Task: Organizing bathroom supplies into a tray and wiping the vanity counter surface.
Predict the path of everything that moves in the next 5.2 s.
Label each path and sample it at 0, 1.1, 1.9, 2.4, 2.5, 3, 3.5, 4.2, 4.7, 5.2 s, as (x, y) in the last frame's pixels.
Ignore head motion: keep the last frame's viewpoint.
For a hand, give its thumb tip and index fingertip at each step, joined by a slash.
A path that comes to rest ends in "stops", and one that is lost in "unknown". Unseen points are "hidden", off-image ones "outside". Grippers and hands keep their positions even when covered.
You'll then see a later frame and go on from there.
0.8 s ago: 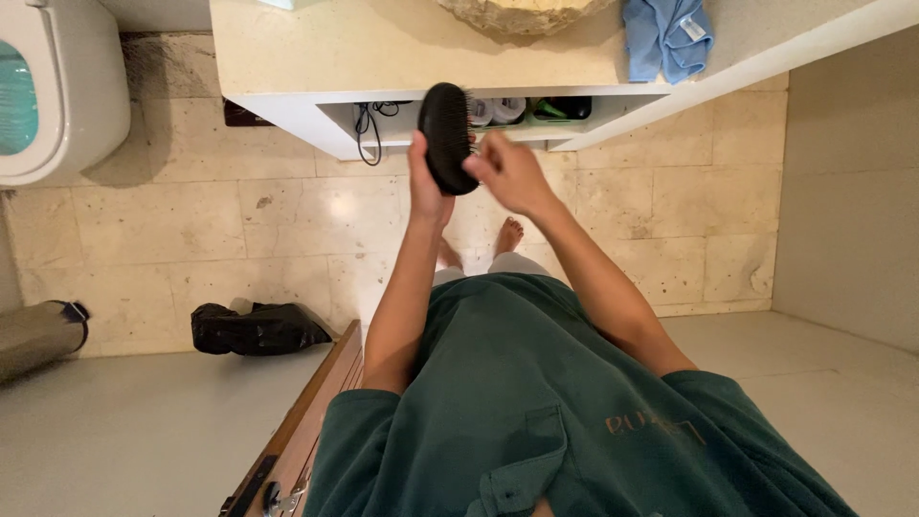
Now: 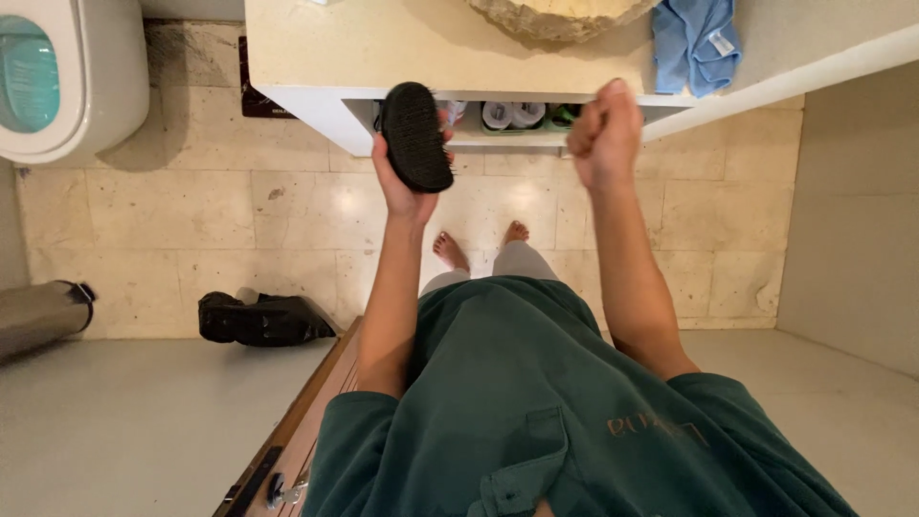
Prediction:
black hairbrush: (415, 136) (394, 30) stops
black plastic trash bag: (264, 320) (264, 320) (264, 320) (264, 320) (264, 320) (264, 320) (252, 323) (208, 294) (220, 286) (226, 285)
left hand: (377, 131)/(421, 102) (373, 73)/(323, 61) (226, 362)/(221, 363) (181, 363)/(188, 371) (182, 357)/(191, 366) (188, 335)/(208, 331) (226, 330)/(219, 337) (185, 331)/(175, 342) (193, 319)/(184, 329) (202, 320)/(194, 333)
right hand: (610, 84)/(605, 112) (410, 35)/(421, 57) (107, 267)/(125, 272) (63, 290)/(70, 293) (70, 287)/(74, 290) (100, 291)/(103, 293) (111, 302)/(114, 305) (114, 320)/(166, 308) (153, 296)/(167, 284) (160, 296)/(159, 290)

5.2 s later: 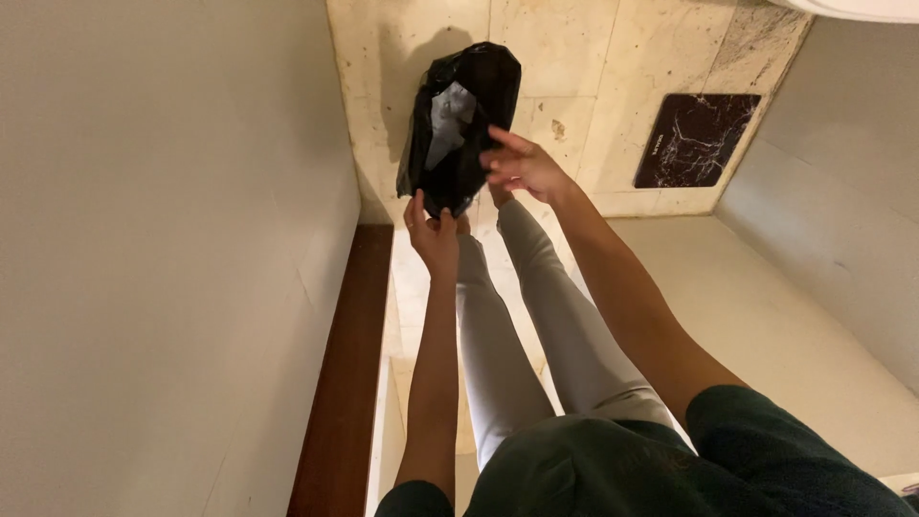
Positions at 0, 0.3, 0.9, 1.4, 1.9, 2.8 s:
black plastic trash bag: (458, 126) (411, 145) (417, 169) (417, 169) (417, 169) hidden
left hand: (441, 212)/(415, 191) (391, 228)/(362, 221) (583, 379)/(576, 348) outside outside outside
right hand: (489, 164)/(490, 132) (515, 162)/(503, 149) (673, 430)/(667, 401) outside outside outside

